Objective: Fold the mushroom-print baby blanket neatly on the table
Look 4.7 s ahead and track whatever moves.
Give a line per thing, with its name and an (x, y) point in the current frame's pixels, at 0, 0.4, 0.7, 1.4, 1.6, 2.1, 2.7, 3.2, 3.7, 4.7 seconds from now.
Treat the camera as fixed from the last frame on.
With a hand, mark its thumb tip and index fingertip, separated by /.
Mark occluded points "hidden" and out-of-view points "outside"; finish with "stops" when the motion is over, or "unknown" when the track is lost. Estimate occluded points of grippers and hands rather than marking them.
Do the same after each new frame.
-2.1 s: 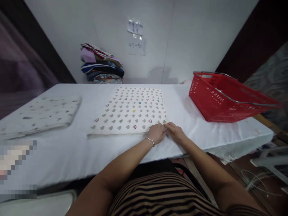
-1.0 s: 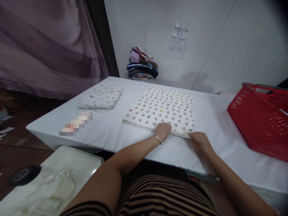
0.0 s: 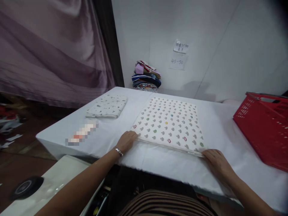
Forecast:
left hand: (134, 137)/(138, 138) (129, 135)/(134, 134) (126, 136)/(132, 135) (131, 132)/(132, 133) (130, 131)/(132, 132) (129, 138)/(133, 136) (155, 135)/(157, 132) (158, 129)/(159, 125) (160, 123)/(159, 119) (159, 108)/(156, 105)
right hand: (206, 156)/(201, 154) (203, 155)/(196, 150) (201, 154)/(195, 151) (201, 150)/(197, 149) (200, 149)/(198, 149) (202, 158)/(198, 156) (182, 140)/(178, 136) (177, 135)/(176, 130) (173, 127)/(173, 123) (175, 110)/(177, 108)

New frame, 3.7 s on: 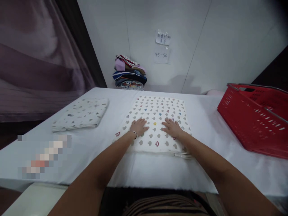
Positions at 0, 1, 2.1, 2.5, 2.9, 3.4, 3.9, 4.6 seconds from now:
left hand: (148, 127)/(147, 121) (146, 109)/(143, 106) (145, 103)/(141, 101) (147, 111)/(144, 106) (146, 116)/(145, 110) (146, 125)/(145, 120) (148, 142)/(149, 141) (148, 142)/(152, 141)
right hand: (162, 129)/(162, 124) (164, 109)/(165, 107) (157, 104)/(159, 101) (171, 107)/(173, 104) (168, 112)/(169, 108) (170, 123)/(170, 118) (167, 145)/(164, 142) (180, 147)/(173, 141)

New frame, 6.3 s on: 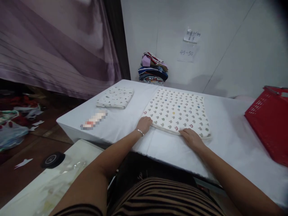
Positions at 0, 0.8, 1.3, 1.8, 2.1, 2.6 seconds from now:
mushroom-print baby blanket: (177, 112) (176, 110) (174, 110) (173, 109) stops
left hand: (149, 123)/(152, 124) (141, 122)/(141, 121) (138, 120)/(138, 121) (158, 125)/(161, 123) (190, 140)/(193, 134) (203, 135)/(203, 134)
right hand: (184, 135)/(179, 132) (184, 134)/(178, 132) (181, 134)/(176, 132) (202, 136)/(196, 130) (207, 135)/(201, 132) (206, 134)/(204, 135)

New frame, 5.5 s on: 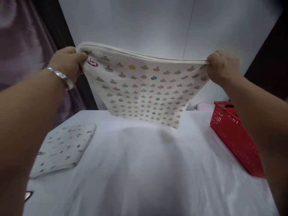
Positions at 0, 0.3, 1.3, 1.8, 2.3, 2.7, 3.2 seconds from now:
mushroom-print baby blanket: (146, 89) (149, 118) (151, 144) (149, 144) (148, 144) (151, 143) (154, 142)
left hand: (82, 58)/(84, 57) (100, 119)/(100, 118) unknown
right hand: (208, 65)/(205, 64) (208, 118)/(204, 119) (184, 125)/(181, 123) (175, 125)/(175, 123) (174, 124)/(174, 122) stops

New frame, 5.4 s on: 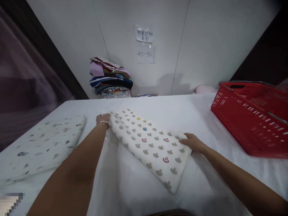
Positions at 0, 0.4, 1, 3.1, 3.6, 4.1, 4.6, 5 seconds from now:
mushroom-print baby blanket: (149, 143) (148, 143) (139, 142) (144, 145) (146, 144) (155, 126) (161, 139) (162, 147)
right hand: (179, 141)/(179, 141) (176, 149)/(174, 150) (165, 170)/(160, 165) (181, 120)/(183, 118) (184, 117)/(184, 116) (190, 122)/(192, 122) (204, 144)/(206, 138) (141, 173)/(136, 167)

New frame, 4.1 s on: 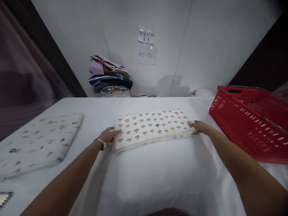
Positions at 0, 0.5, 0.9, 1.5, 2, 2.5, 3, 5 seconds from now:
mushroom-print baby blanket: (153, 127) (158, 141) (160, 148) (157, 150) (156, 152) (156, 153) (156, 151) (129, 155)
left hand: (121, 130)/(114, 127) (113, 146)/(110, 145) (105, 159)/(104, 155) (110, 170)/(113, 170) (109, 169)/(111, 175) (103, 162)/(104, 162) (109, 162)/(107, 165) (113, 168)/(114, 161)
right hand: (188, 124)/(190, 124) (201, 147)/(204, 141) (137, 175)/(133, 169) (115, 165)/(114, 166) (112, 171)/(111, 167) (112, 148)/(113, 143) (109, 160)/(110, 157) unknown

